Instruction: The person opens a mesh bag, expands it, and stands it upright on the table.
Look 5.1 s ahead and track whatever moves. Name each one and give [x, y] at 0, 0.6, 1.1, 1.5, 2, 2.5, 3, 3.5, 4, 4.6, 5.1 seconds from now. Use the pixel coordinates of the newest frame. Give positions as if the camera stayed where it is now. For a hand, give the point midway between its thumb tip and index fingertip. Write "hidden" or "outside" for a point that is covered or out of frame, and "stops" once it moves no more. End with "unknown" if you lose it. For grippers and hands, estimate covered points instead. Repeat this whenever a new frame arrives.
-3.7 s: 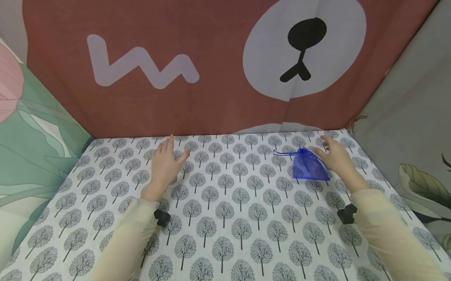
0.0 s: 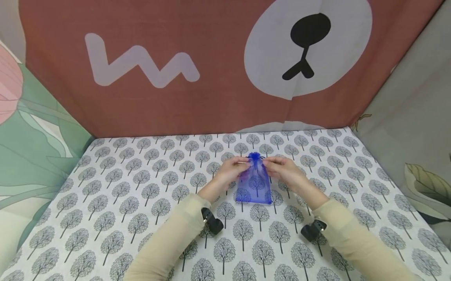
blue mesh drawstring bag: [254, 181] [252, 182] [249, 182] [249, 181] [248, 181] [249, 181] [247, 178] [245, 171] [245, 173] [244, 174] [242, 175]
left hand: [252, 163] [251, 160] [249, 158] [247, 158] [246, 159] [247, 158] [241, 155] [236, 156] stops
right hand: [265, 163] [261, 162] [259, 159] stops

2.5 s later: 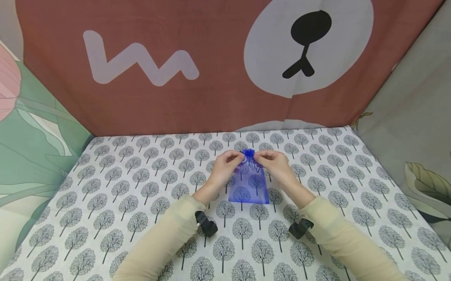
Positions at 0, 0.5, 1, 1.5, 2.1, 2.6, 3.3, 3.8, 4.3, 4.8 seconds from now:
blue mesh drawstring bag: [249, 180] [247, 176] [245, 170] [245, 171] [244, 172] [241, 173] [243, 169] stops
left hand: [246, 156] [241, 153] [236, 154] [236, 153] [235, 153] [234, 154] [229, 152] stops

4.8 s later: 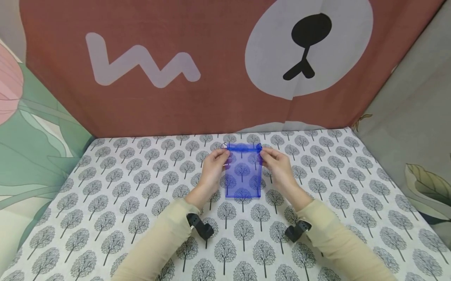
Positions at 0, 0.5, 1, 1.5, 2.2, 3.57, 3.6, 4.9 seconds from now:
left hand: [231, 152] [232, 153] [228, 152] [229, 154] [231, 155] [231, 173] [231, 174] [227, 168]
right hand: [263, 152] [263, 150] [261, 151] [258, 153] [262, 153] [261, 160] [261, 160] [253, 168]

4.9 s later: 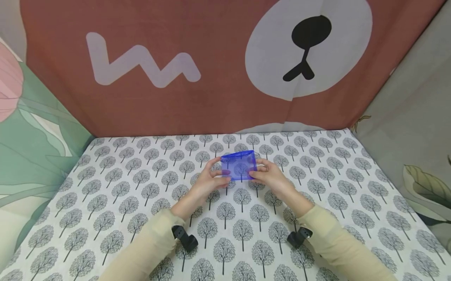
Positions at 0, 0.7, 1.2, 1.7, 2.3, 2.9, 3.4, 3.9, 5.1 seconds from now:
left hand: [226, 168] [229, 170] [231, 168] [231, 168] [236, 166] [236, 171] [238, 166] [236, 162] [234, 162]

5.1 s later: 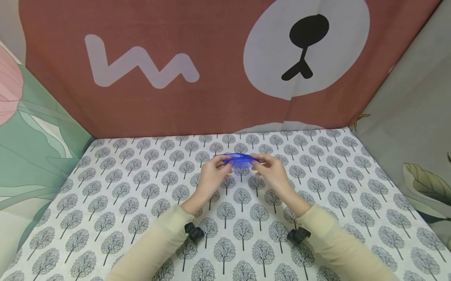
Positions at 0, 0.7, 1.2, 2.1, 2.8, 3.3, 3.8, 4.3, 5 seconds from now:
blue mesh drawstring bag: [240, 161] [240, 166] [240, 164] [242, 161] [238, 156] [240, 155] [241, 153] stops
left hand: [234, 162] [233, 163] [231, 162] [233, 160] [229, 160] [231, 157] [230, 154] stops

